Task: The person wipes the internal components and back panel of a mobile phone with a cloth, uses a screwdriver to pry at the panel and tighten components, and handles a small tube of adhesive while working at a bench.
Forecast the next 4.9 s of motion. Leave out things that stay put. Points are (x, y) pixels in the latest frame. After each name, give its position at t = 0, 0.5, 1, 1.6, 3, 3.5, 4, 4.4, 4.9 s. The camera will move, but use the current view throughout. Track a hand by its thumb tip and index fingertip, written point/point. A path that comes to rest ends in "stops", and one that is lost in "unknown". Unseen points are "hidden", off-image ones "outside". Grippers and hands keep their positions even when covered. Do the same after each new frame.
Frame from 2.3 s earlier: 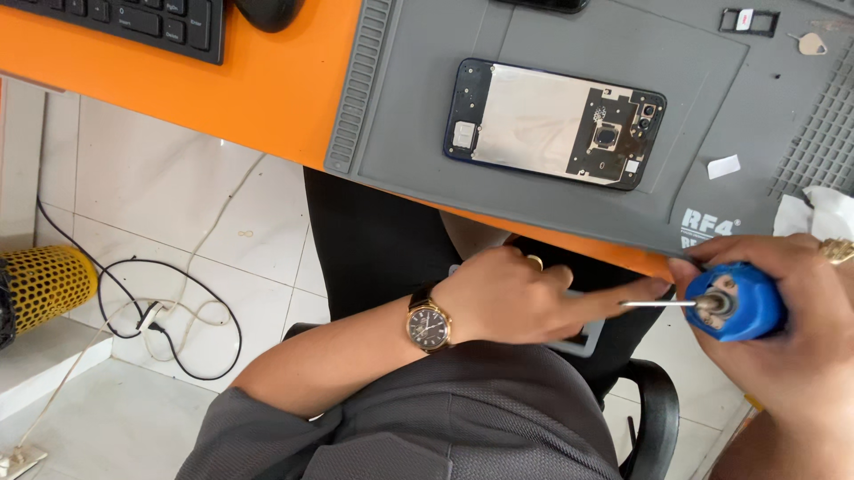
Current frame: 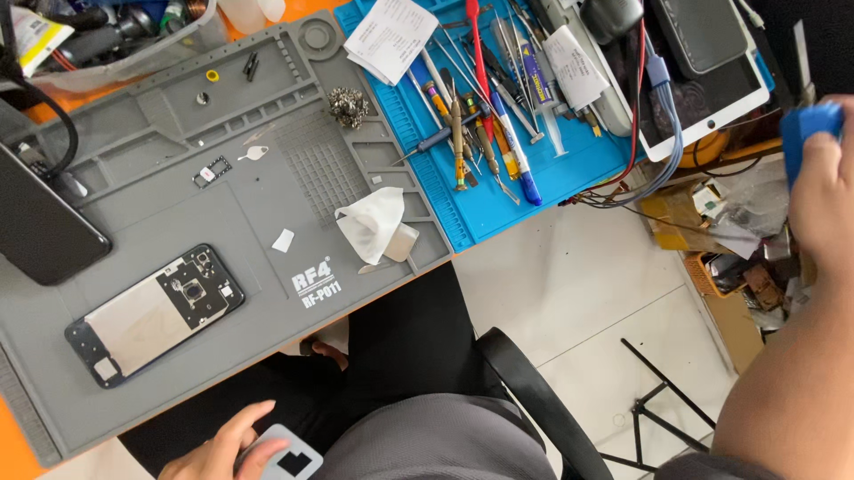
phone back cover, blue outside and grey inside: (283, 460) (175, 474) (33, 387) (48, 395) (30, 408) outside (181, 477) outside outside
white wiping cloth: (370, 221) (370, 221) (370, 221) (415, 19) hidden hidden hidden (103, 352) (74, 337)
left hand: (279, 438)/(265, 408) (137, 456)/(153, 403) outside (21, 361)/(4, 339) (8, 374)/outside outside (153, 456)/(163, 439) outside outside/(236, 468)

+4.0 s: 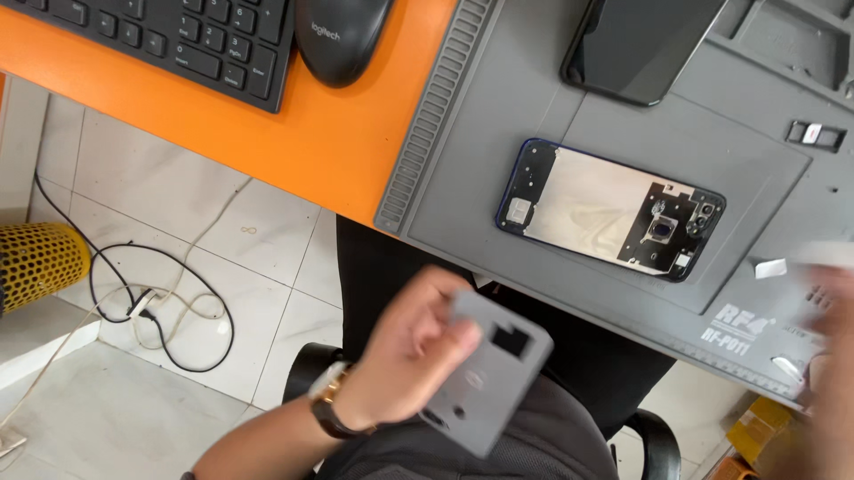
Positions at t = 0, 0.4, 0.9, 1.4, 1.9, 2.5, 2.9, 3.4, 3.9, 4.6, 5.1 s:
phone back cover, blue outside and grey inside: (483, 373) (474, 428) (455, 429) (473, 443) (472, 438) (475, 387) (515, 409) (512, 447) (533, 425) (544, 438) (549, 448)
white wiping cloth: hidden (532, 208) (524, 170) (628, 198) (621, 238) (733, 300) (494, 419) (526, 428) (497, 446) (545, 449) (597, 449)
left hand: (470, 328)/(470, 308) (476, 416)/(481, 406) (439, 390)/(521, 408) (453, 393)/(503, 432) (445, 389)/(433, 432) (438, 351)/(505, 303) (454, 388)/(550, 320) (472, 414)/(584, 354) (450, 389)/(576, 322) (508, 419)/(585, 319) (532, 433)/(607, 342)

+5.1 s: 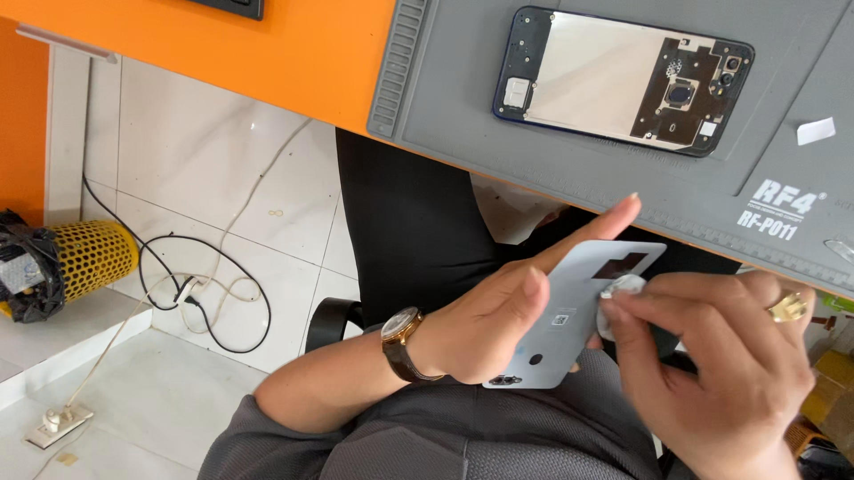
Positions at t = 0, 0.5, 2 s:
phone back cover, blue outside and grey inside: (567, 313) (563, 325) (547, 269)
white wiping cloth: (619, 299) (617, 307) (573, 322)
left hand: (541, 278)/(631, 208) (532, 296)/(634, 225) (455, 253)/(529, 130)
right hand: (620, 278)/(619, 306) (614, 285)/(622, 312) (577, 315)/(581, 329)

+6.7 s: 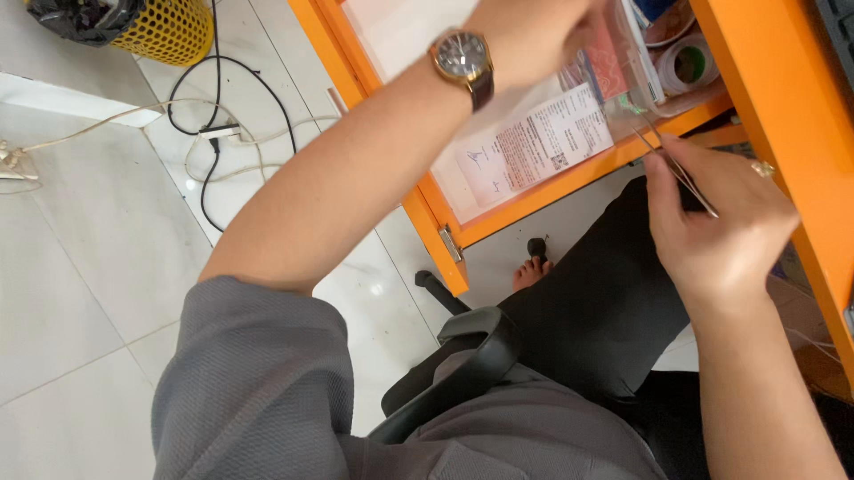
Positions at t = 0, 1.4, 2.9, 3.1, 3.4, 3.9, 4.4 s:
metal tweezers: (681, 173) (642, 126) outside outside outside outside outside
left hand: (585, 46)/(590, 56) (551, 101)/(551, 119) (577, 24)/(600, 30) (629, 80)/(649, 78) outside outside outside
right hand: (661, 156)/(665, 143) (631, 121)/(636, 108) outside outside outside outside outside

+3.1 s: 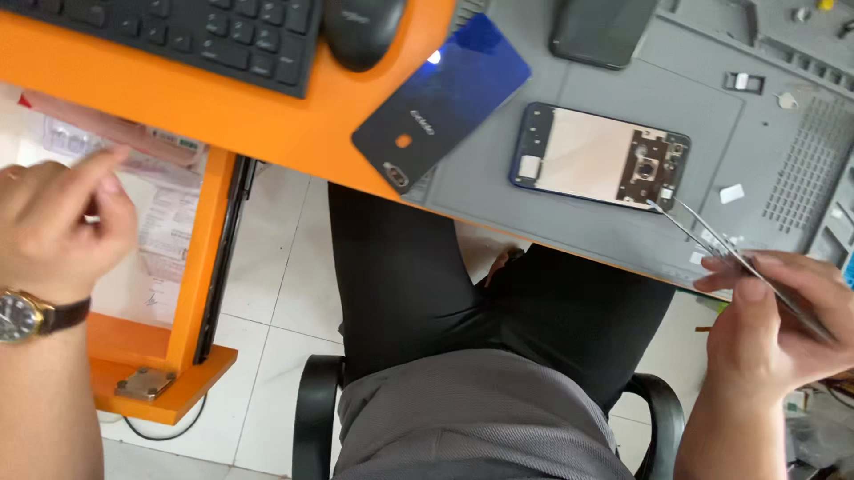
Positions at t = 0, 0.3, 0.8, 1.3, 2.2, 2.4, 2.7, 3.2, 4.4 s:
phone back cover, blue outside and grey inside: (442, 103) (442, 103) (442, 103) (442, 103) (442, 103) (442, 103) (442, 103) (451, 95) (432, 83)
metal tweezers: (741, 267) (726, 199) (702, 241) (699, 202) (713, 193) (741, 200) hidden hidden hidden
tiny pale sticker: hidden (622, 177) (621, 173) (622, 157) stops
left hand: (102, 175)/(132, 153) (487, 228)/(496, 185) (616, 183)/(622, 132) (616, 190)/(630, 131) (632, 208)/(653, 141) (642, 221)/(650, 159) (587, 175)/(610, 125) (490, 147)/(475, 56) (565, 213)/(552, 144)
right hand: (744, 278)/(756, 266) (739, 214)/(753, 198) (712, 238)/(746, 247) (704, 203)/(734, 215) (732, 207)/(753, 213) (762, 219)/(773, 221) unknown

